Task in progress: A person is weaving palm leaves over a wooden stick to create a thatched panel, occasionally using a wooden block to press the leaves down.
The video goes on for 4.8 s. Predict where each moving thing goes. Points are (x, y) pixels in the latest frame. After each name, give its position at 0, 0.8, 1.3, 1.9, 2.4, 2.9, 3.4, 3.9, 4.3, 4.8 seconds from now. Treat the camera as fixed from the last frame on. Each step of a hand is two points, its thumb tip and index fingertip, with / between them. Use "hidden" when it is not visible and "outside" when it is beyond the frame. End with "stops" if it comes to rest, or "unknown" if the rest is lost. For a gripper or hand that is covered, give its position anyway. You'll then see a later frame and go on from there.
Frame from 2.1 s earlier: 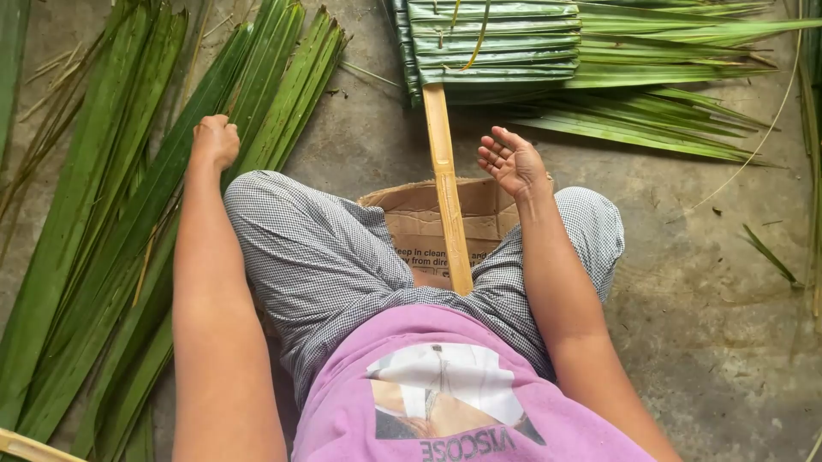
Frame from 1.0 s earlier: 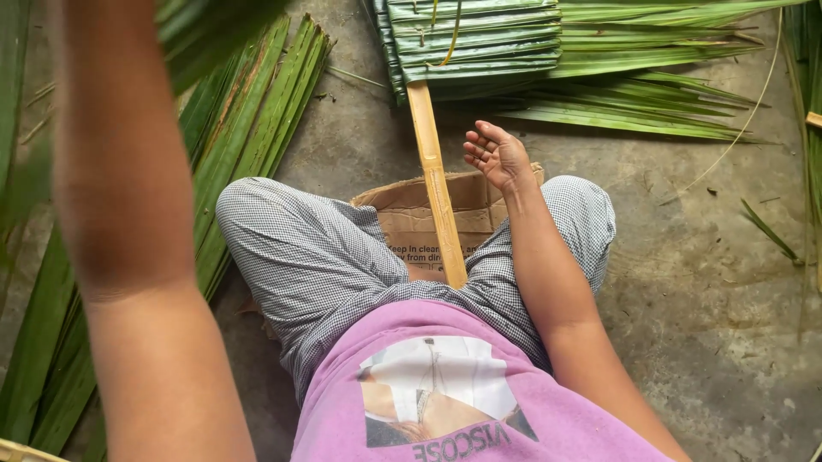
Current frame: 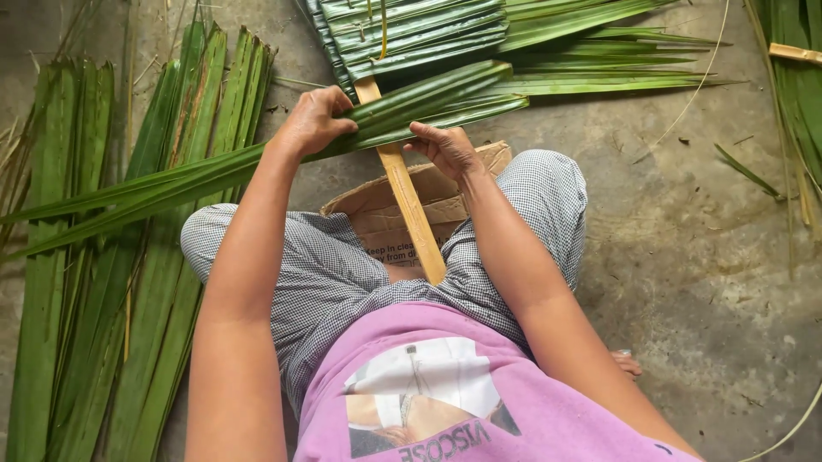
long green palm leaves: (347, 132) (371, 126) (372, 125) (378, 125) (371, 111) (376, 104) (380, 109) (376, 110) (374, 111) (368, 112)
left hand: (352, 128)/(348, 111) (359, 116)/(373, 94) (366, 114)/(377, 95) (368, 113)/(370, 95) (372, 137)/(355, 94) (373, 132)/(358, 89) (378, 133)/(362, 92) (378, 132)/(362, 93) (369, 123)/(354, 96) (343, 114)/(328, 117)
right hand: (417, 127)/(412, 125) (427, 116)/(421, 121) (427, 113)/(422, 119) (428, 106)/(420, 113) (432, 93)/(426, 96) (436, 88)/(429, 93) (437, 85)/(436, 102) (384, 92)/(392, 110) (391, 95)/(399, 103) (387, 90)/(400, 101)

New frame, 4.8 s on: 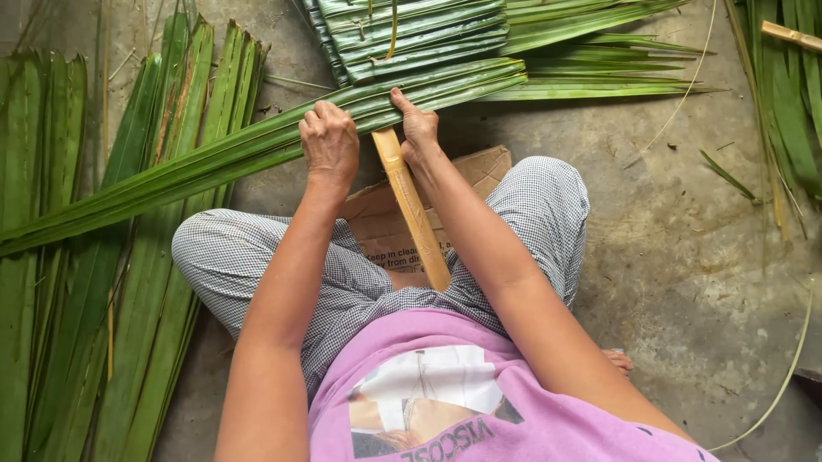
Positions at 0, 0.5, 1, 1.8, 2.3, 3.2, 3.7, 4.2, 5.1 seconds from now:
long green palm leaves: (370, 109) (390, 100) (423, 86) (447, 84) (445, 95) (449, 97) (443, 102) stops
left hand: (345, 110)/(330, 113) (388, 93)/(367, 110) (383, 82)/(370, 89) (374, 90)/(374, 87) (379, 98)/(370, 98) (378, 101)/(371, 100) (373, 96)/(371, 100) (354, 91)/(360, 100) (351, 69)/(349, 94)
right hand: (390, 87)/(401, 99) (395, 88)/(402, 99) (393, 78)/(401, 96) (536, 44)/(534, 51) (479, 64)/(467, 110) (466, 71)/(467, 89) (465, 82)/(469, 93) (467, 93)/(470, 104) (470, 93)/(466, 98)

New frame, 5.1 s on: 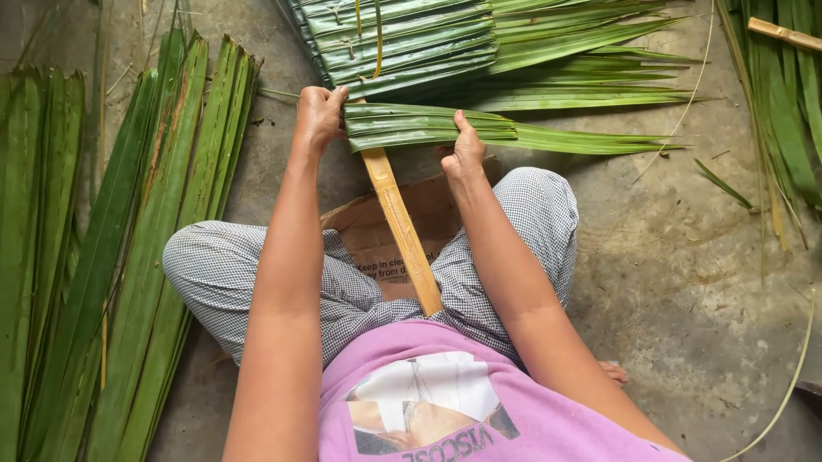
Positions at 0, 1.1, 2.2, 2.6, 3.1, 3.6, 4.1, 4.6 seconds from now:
left hand: (345, 88)/(343, 112) (316, 119)/(353, 103) (340, 112)/(351, 108) (343, 108)/(337, 104) (334, 115)/(338, 103) (347, 146)/(341, 128) (342, 148)/(344, 133) (339, 143)/(370, 146)
right hand: (462, 111)/(458, 115) (462, 109)/(469, 127) (461, 117)/(462, 133) (460, 119)/(463, 136) (463, 115)/(470, 134) (463, 102)/(470, 122) (459, 110)/(467, 132) (458, 89)/(470, 114)

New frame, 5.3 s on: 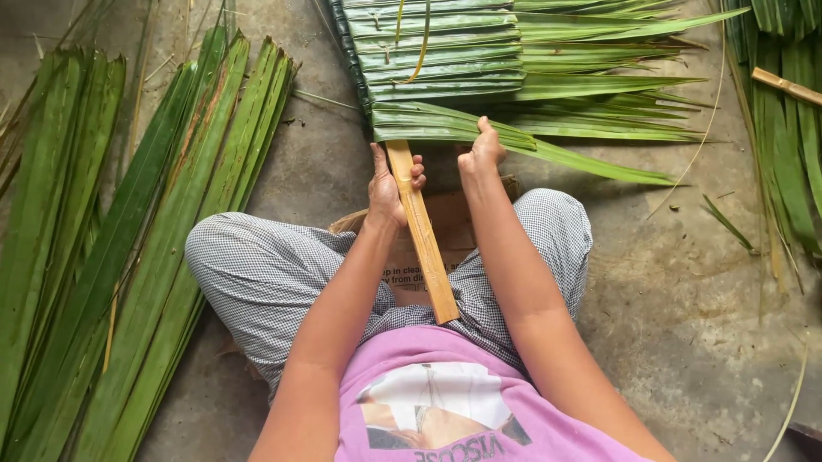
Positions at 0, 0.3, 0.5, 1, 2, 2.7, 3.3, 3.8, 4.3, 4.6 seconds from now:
long green palm leaves: (457, 126) (459, 125) (458, 122) (460, 120) (466, 117) (476, 108) (479, 110) (478, 112) (465, 121) (463, 120)
thatched palm panel on a wooden stick: (453, 49) (454, 48) (454, 48) (459, 47) (461, 50) (465, 51) (469, 46) (468, 39) (455, 43) (453, 42)
left hand: (370, 141)/(402, 150) (369, 139)/(403, 150) (369, 137)/(404, 152) (371, 135)/(408, 153) (356, 130)/(374, 141) (386, 100)/(391, 116) (388, 101)/(390, 120) (388, 107)/(394, 124) (324, 172)/(336, 174) (323, 167)/(338, 171)
right hand: (488, 114)/(495, 135) (488, 113)/(495, 133) (488, 108)/(495, 128) (486, 101)/(492, 121) (490, 97)/(496, 115) (494, 82)/(500, 98) (454, 85)/(452, 119) (443, 103)/(440, 106) (429, 107)/(430, 114) (427, 107)/(429, 116)

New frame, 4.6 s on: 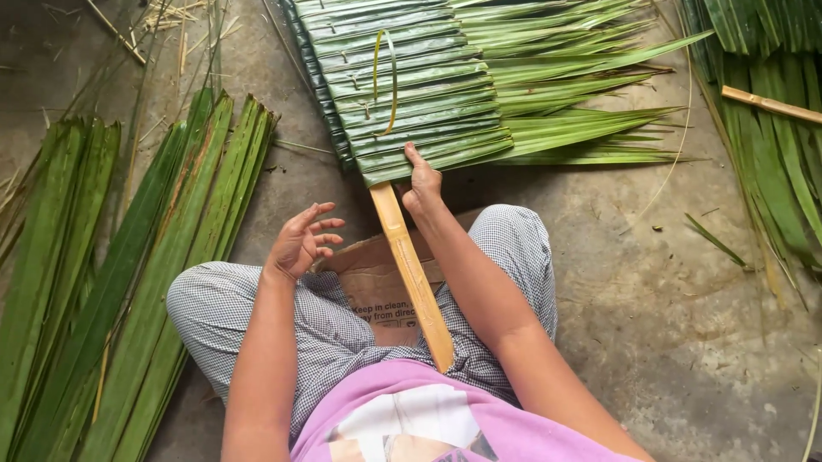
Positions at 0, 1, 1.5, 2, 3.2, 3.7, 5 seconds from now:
thin yellow-green stitching strip: (394, 71) (388, 70) (385, 67) (385, 68) (376, 103) (382, 129) (404, 72)
left hand: (313, 203)/(329, 205) (364, 95)/(361, 75) (363, 95)/(368, 80) (369, 93)/(369, 81) (370, 131)/(370, 129) (382, 135)/(383, 137) (379, 158)/(387, 158)
right hand: (409, 142)/(413, 150) (407, 146)/(406, 145) (408, 143)/(407, 147) (406, 143)/(405, 144) (409, 143)/(406, 144) (409, 140)/(411, 148) (418, 124)/(420, 131)

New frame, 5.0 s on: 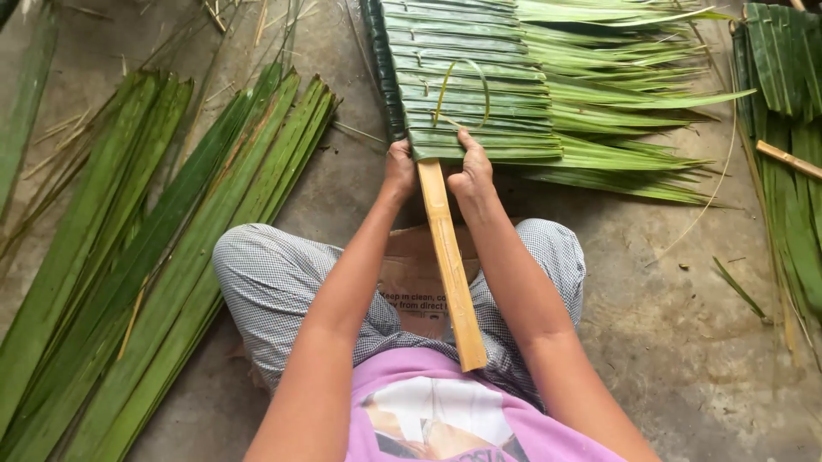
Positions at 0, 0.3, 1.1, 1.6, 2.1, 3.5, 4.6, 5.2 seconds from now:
long green palm leaves: (495, 145) (503, 138) (497, 139) (495, 142) (491, 149) (494, 161) (509, 161) (501, 160)
thin yellow-green stitching strip: (467, 63) (465, 65) (458, 74) (456, 80) (450, 87) (452, 128) (450, 142) (481, 143)
left hand: (422, 146)/(429, 147) (430, 175)/(429, 157) (425, 155)/(426, 154) (436, 161)/(432, 158) (436, 159)/(434, 160) (449, 147)/(447, 148) (502, 150)/(508, 149) (473, 152)/(485, 139)
right hand: (463, 121)/(463, 129) (476, 112)/(474, 122) (468, 111)/(467, 124) (462, 121)/(468, 134) (459, 129)/(465, 140) (463, 148)/(467, 161) (461, 143)/(460, 154) (468, 146)/(460, 146)

